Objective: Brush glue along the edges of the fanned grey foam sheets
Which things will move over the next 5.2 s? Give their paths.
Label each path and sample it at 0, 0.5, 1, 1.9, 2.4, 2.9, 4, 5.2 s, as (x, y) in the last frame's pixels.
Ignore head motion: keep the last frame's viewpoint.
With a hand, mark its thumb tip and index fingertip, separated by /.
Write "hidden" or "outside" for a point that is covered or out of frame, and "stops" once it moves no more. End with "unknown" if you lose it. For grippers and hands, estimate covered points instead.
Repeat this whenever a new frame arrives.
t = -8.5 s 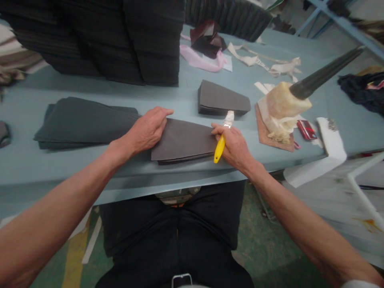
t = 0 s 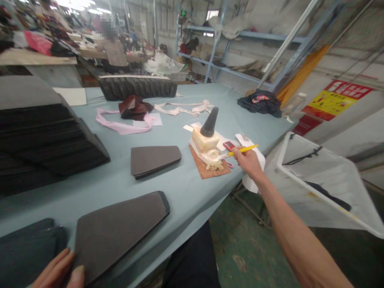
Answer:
yellow-handled glue brush: (239, 151) (243, 154) (220, 158) (193, 164) (190, 185) (101, 226) outside (174, 189)
dark grey fabric piece: (21, 252) (21, 252) (21, 252) (21, 252) outside outside outside (121, 233)
right hand: (230, 146)/(231, 153) (235, 149)/(238, 154) (214, 152)/(216, 158) (190, 161)/(193, 161) (186, 183)/(193, 181) (91, 230)/(79, 232) outside (163, 200)/(166, 193)

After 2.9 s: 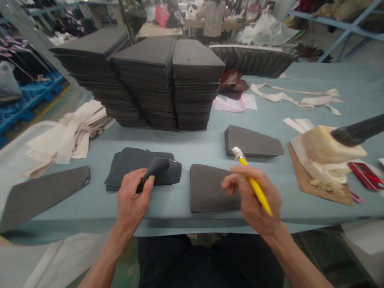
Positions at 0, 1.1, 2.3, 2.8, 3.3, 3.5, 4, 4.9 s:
yellow-handled glue brush: (251, 178) (187, 172) (286, 180) (281, 178) (280, 178) stops
dark grey fabric piece: (150, 170) (152, 188) (232, 189) (230, 189) (226, 188) stops
left hand: (150, 177)/(150, 176) (146, 183)/(154, 177) (208, 192)/(193, 197) (205, 192)/(190, 199) (204, 190)/(188, 198) (203, 190)/(187, 198) (201, 189)/(185, 197) (203, 188)/(184, 197)
right hand: (236, 176)/(229, 173) (171, 182)/(168, 183) (265, 183)/(270, 178) (260, 183)/(266, 178) (258, 182)/(264, 178) (258, 181)/(263, 177) (258, 182)/(263, 178) (258, 182)/(260, 180)

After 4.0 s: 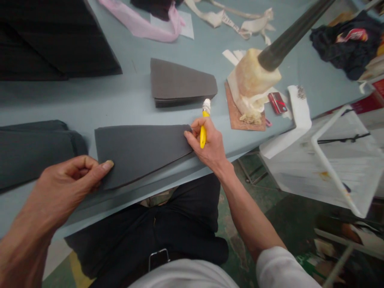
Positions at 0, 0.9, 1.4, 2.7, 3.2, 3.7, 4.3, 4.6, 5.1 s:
yellow-handled glue brush: (205, 124) (205, 127) (222, 127) (210, 9) (190, 16) (177, 9) (171, 12) (175, 13) (192, 18)
dark grey fabric piece: (144, 153) (146, 153) (171, 121) stops
left hand: (114, 165)/(95, 181) (114, 163)/(93, 183) (78, 153)/(67, 175) (173, 102)/(177, 100) (170, 108)/(177, 104) (168, 112)/(177, 107) (168, 108)/(177, 106) (168, 106)/(176, 107) (168, 98)/(175, 102)
right hand: (187, 134)/(192, 129) (187, 134)/(191, 132) (208, 133)/(206, 131) outside/(193, 24) outside/(181, 33) outside/(169, 30) outside/(162, 31) outside/(164, 30) (177, 5)/(180, 37)

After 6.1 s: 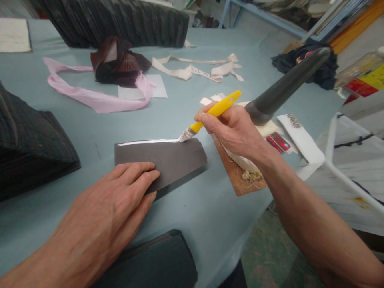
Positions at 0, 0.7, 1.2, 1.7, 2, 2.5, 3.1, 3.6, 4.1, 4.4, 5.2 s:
yellow-handled glue brush: (210, 116) (250, 120) (174, 203) (151, 203) (158, 199) (194, 180) (228, 158) (248, 148) (214, 120) (144, 106) (114, 109)
left hand: (156, 197)/(160, 181) (143, 177)/(154, 168) (138, 166)/(154, 161) (138, 170)/(156, 163) (140, 167)/(155, 161) (139, 163)/(154, 159) (142, 163)/(148, 162) (142, 165)/(149, 160) (143, 181)/(156, 174) (145, 181)/(158, 180) (151, 185)/(160, 180)
right hand: (193, 114)/(197, 127) (226, 121)/(226, 135) (148, 211)/(145, 209) (120, 218)/(130, 211) (130, 212)/(143, 207) (172, 188)/(173, 187) (212, 160)/(211, 166) (233, 146)/(229, 151) (193, 109)/(198, 128) (101, 98)/(141, 124) (82, 110)/(129, 126)

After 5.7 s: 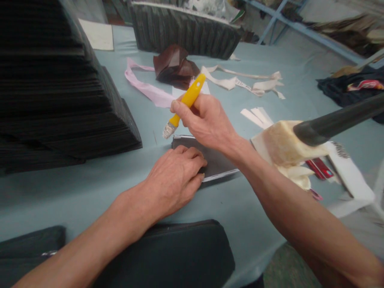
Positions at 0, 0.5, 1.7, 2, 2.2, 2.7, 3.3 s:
yellow-handled glue brush: (184, 106) (256, 105) outside outside outside outside hidden
grey foam sheet: (207, 158) (207, 158) (214, 155) (217, 152) (216, 147) (196, 134) (142, 196)
left hand: (202, 173)/(205, 173) (201, 178)/(203, 166) (201, 176)/(199, 158) (196, 167)/(196, 156) (194, 161)/(195, 155) (177, 152)/(166, 143) (75, 241)/(74, 223)
right hand: (165, 103)/(185, 121) (256, 81)/(228, 109) outside/(350, 220) outside/(353, 229) outside/(362, 239) outside unknown

